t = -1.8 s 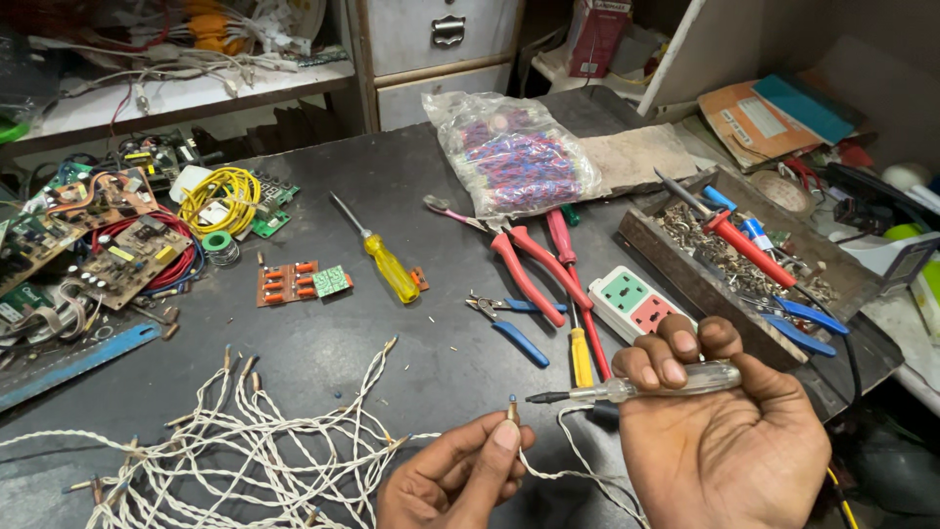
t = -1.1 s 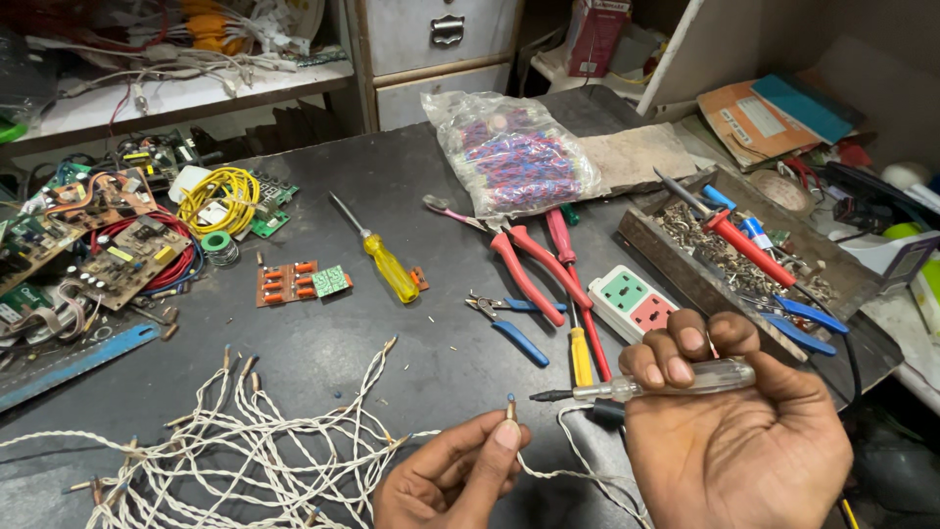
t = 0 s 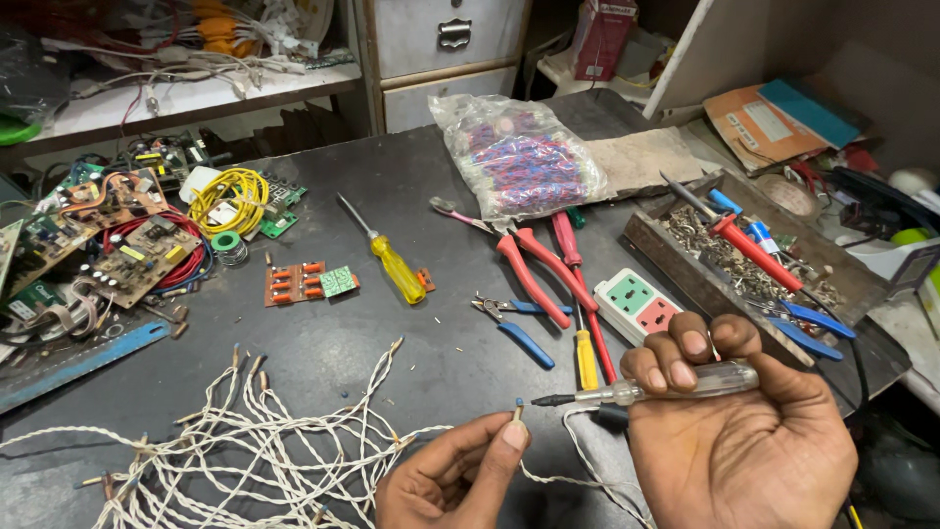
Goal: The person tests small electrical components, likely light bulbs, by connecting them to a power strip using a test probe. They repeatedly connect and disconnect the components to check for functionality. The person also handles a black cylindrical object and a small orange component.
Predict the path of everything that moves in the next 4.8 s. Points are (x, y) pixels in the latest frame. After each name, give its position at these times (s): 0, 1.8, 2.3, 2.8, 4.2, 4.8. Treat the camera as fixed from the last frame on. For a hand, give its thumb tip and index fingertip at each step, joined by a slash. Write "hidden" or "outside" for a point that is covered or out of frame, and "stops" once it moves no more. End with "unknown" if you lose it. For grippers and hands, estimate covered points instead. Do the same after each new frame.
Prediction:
clear tester screwdriver: (655, 386) (670, 394) hidden hidden hidden outside
white twisted-wire string lights: (264, 456) (241, 475) (204, 509) (202, 496) outside (154, 476)
left hand: (514, 427)/(507, 415) (495, 431)/(493, 411) (404, 425)/(397, 414) unknown
right hand: (780, 356)/(735, 340) (787, 372)/(741, 361) unknown

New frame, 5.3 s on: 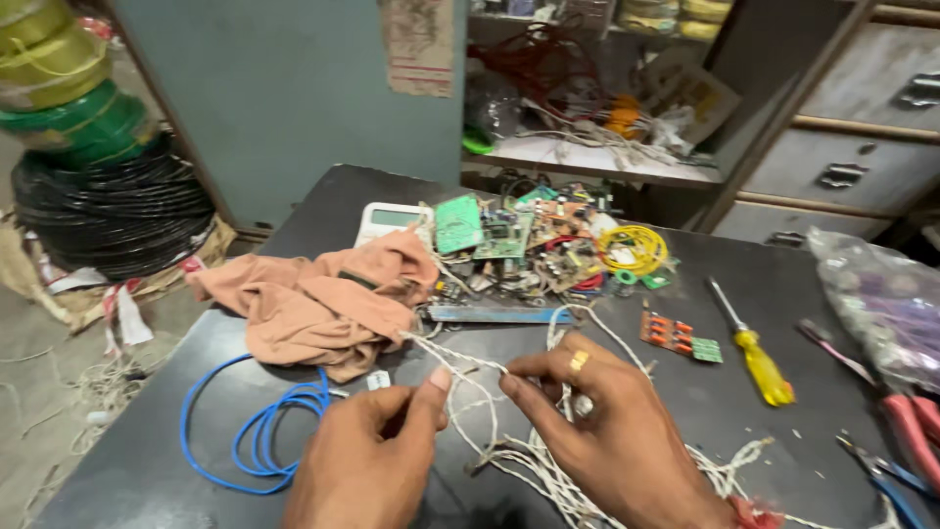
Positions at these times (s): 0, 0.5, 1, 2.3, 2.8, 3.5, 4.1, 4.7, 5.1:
clear tester screwdriver: (582, 404) (658, 420) (653, 443) hidden outside outside outside outside outside
white twisted-wire string lights: (551, 463) (563, 464) (560, 455) (623, 392) (647, 413) (650, 418) (656, 416) (660, 413) (652, 415)
left hand: (435, 386)/(425, 430) (520, 399)/(503, 410) (493, 378)/(494, 378) (705, 474)/(697, 454) (802, 508)/(793, 492) (779, 502)/(787, 486) (830, 492)/(819, 482) stops
right hand: (511, 391)/(508, 372) (578, 406)/(565, 384) (568, 424)/(570, 417) (673, 494)/(687, 491) (842, 516)/(821, 497) (844, 493)/(823, 478) (861, 489)/(844, 481) (905, 480)/(883, 471) outside

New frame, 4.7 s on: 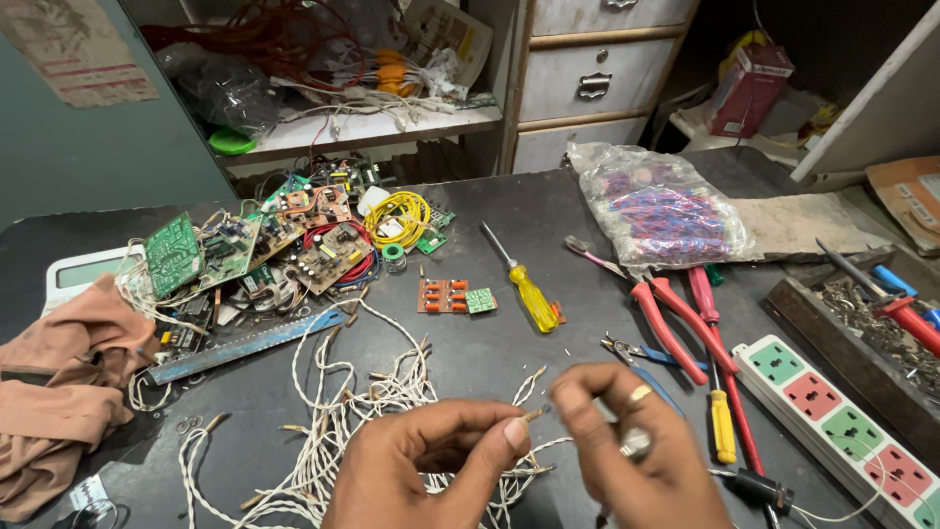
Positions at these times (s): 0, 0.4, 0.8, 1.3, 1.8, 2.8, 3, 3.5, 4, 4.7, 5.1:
clear tester screwdriver: (634, 442) (740, 425) (713, 429) (706, 436) (706, 449) (699, 457) (699, 461) (696, 461) (694, 462) (679, 480) (670, 461)
left hand: (517, 437)/(518, 426) (520, 435)/(519, 426) (530, 448)/(528, 436) (530, 448)/(529, 443) (528, 443)/(524, 446) (527, 439)/(526, 442) (526, 438)/(525, 445) (526, 440)/(523, 443) (530, 438)/(526, 441) (531, 427)/(527, 436) (521, 415)/(520, 424)
right hand: (586, 388)/(577, 383) (904, 395)/(820, 377) (882, 407)/(800, 388) (870, 406)/(780, 394) (861, 429)/(767, 414) (856, 457)/(755, 428) (853, 454)/(754, 429) (847, 461)/(748, 433) (839, 465)/(742, 431) (745, 492)/(722, 453) (797, 477)/(722, 433)

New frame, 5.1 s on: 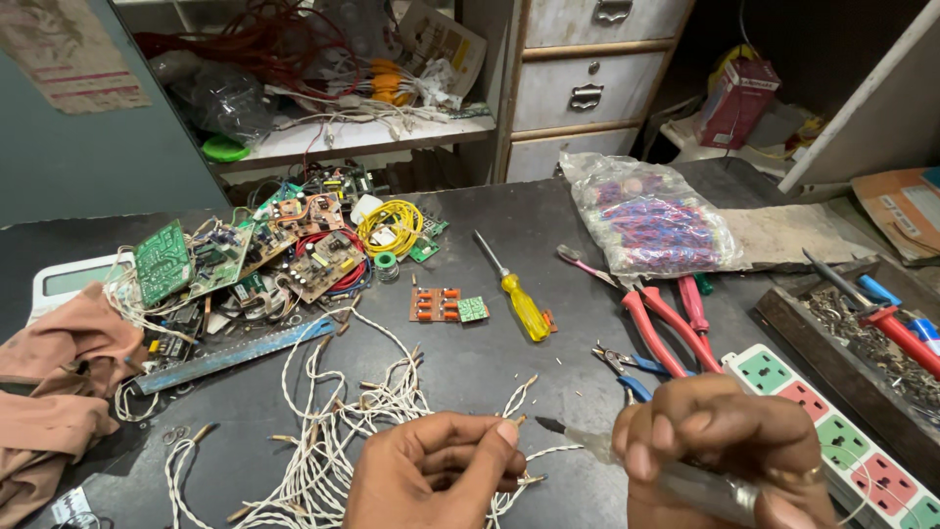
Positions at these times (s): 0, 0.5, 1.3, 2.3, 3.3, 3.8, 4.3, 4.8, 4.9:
clear tester screwdriver: (656, 470) (604, 429) (485, 436) (584, 365) (580, 364) stops
white twisted-wire string lights: (352, 429) (347, 431) (339, 429) (352, 430) (359, 426) (358, 426) (349, 438) stops
left hand: (511, 424)/(509, 433) (477, 405)/(480, 406) (460, 399)/(462, 401) (478, 397)/(488, 401) stops
right hand: (779, 485)/(707, 442) (725, 437)/(652, 377) (547, 451)/(536, 412) (642, 366)/(641, 336) (659, 365)/(658, 358) (656, 363)/(658, 355) (650, 365)/(655, 356) stops

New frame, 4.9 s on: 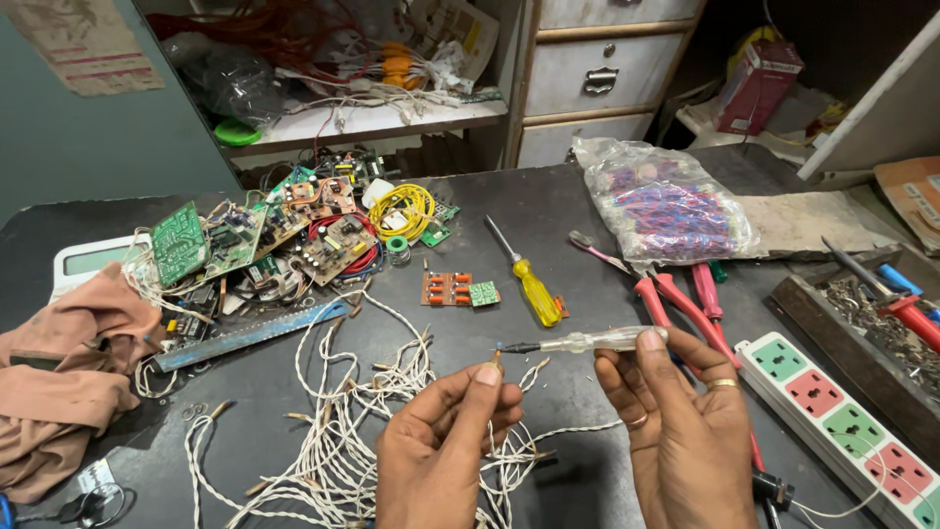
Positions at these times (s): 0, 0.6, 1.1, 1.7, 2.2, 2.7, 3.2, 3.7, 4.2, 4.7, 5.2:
clear tester screwdriver: (587, 342) (594, 342) (588, 343) (571, 339) (627, 383) outside hidden hidden hidden (910, 408) (827, 342)
white twisted-wire string lights: (360, 419) (362, 415) (378, 402) (428, 404) (440, 403) (440, 403) (440, 403) (454, 407) (453, 411) (447, 406) (386, 399)
black cylindrical housing: (767, 486) (767, 486) (767, 486) (767, 486) (767, 486) (767, 486) (767, 486) (767, 486) (782, 476) (732, 429) (584, 366)
black cap with small orange component: (783, 492) (783, 492) (783, 492) (783, 492) (783, 492) (783, 492) (783, 492) (783, 492) (801, 487) (737, 418) (600, 364)
left hand: (488, 372)/(501, 378) (486, 371)/(497, 376) (475, 370)/(483, 376) (416, 371)/(428, 376) (370, 367)/(336, 362) (384, 357)/(343, 359) (379, 364)/(347, 365) (385, 362)/(349, 363) (392, 359)/(349, 352) (489, 378)/(467, 369) (595, 440)/(554, 353)
right hand: (657, 344)/(665, 336) (661, 345)/(680, 337) (659, 352)/(677, 337) (644, 361)/(654, 328) (670, 396)/(694, 353) outside outside (910, 482)/(930, 479) (927, 471)/outside (828, 374)/(826, 373) (745, 307)/(730, 333)

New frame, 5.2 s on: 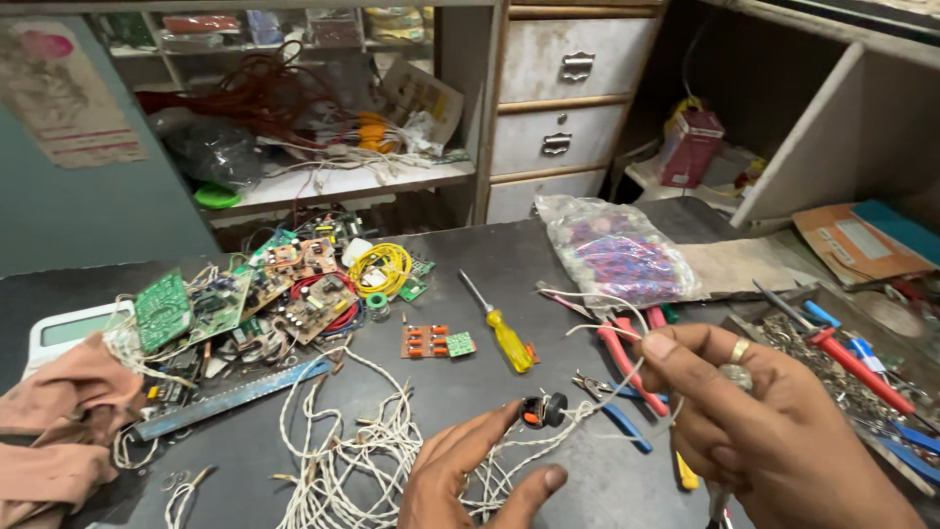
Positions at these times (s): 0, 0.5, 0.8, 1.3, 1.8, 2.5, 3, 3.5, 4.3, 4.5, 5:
clear tester screwdriver: (733, 379) hidden hidden hidden (622, 477) (609, 484) (614, 479) (614, 493) (618, 487) (617, 487) (616, 468)
white twisted-wire string lights: (360, 456) (361, 470) (373, 458) (360, 460) (352, 474) (351, 479) (347, 476) stops
black cylindrical housing: (540, 411) (576, 455) (575, 452) (519, 433) (522, 469) (495, 464) (502, 465) (500, 470) (508, 466) (505, 463) (459, 464)
black cap with small orange component: (557, 408) (588, 457) (590, 456) (538, 416) (549, 454) (548, 441) (549, 435) (540, 447) (552, 441) (551, 440) (545, 451)
left hand: (554, 482)/(514, 401) (555, 507)/(510, 421) (576, 490)/(564, 449) (519, 457)/(492, 429) (516, 498)/(498, 470) (494, 485)/(491, 445) (497, 495)/(436, 384) (499, 500)/(481, 442) (498, 493)/(488, 463) (496, 492)/(486, 464) (457, 486)/(446, 462)
right hand: (666, 353)/(661, 375) (665, 377)/(638, 409) (663, 368)/(634, 394) (651, 376)/(659, 373) (553, 480)/(535, 424) (561, 461)/(546, 423) (565, 454)/(549, 419) (550, 475)/(546, 429) (566, 454)/(562, 428) (566, 453)/(563, 428) (570, 446)/(569, 437)

